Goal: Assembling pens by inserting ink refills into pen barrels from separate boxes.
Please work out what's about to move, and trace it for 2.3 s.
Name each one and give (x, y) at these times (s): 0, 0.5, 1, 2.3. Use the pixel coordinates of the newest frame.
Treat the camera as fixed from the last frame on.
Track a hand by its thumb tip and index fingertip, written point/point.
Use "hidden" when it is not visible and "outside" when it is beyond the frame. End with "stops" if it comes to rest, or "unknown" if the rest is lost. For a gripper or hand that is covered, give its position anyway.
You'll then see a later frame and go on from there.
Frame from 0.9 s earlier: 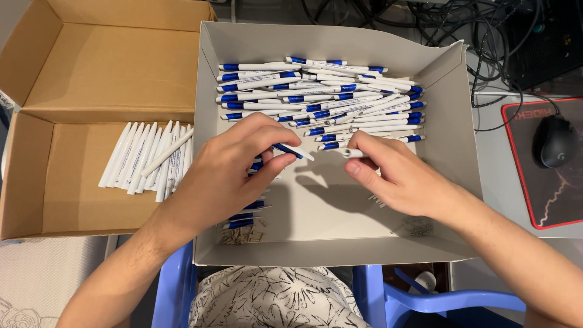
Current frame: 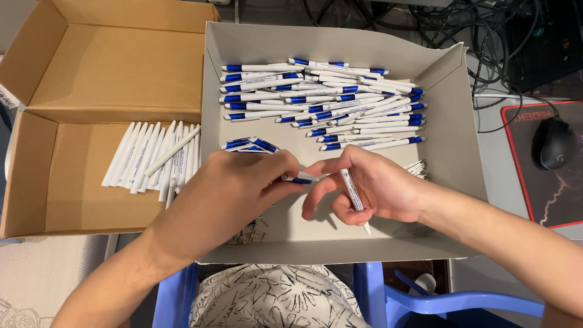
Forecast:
blue and white pen tip section: (298, 179) (313, 181) (312, 175) hidden
white pen barrel: (354, 198) (348, 204) (349, 200) (328, 210)
left hand: (300, 189)/(286, 178) (303, 184)/(303, 196) (294, 182)/(303, 182) (209, 153)/(226, 168)
right hand: (336, 167)/(308, 185) (330, 174)/(329, 204) (329, 171)/(328, 195) (310, 213)/(329, 225)

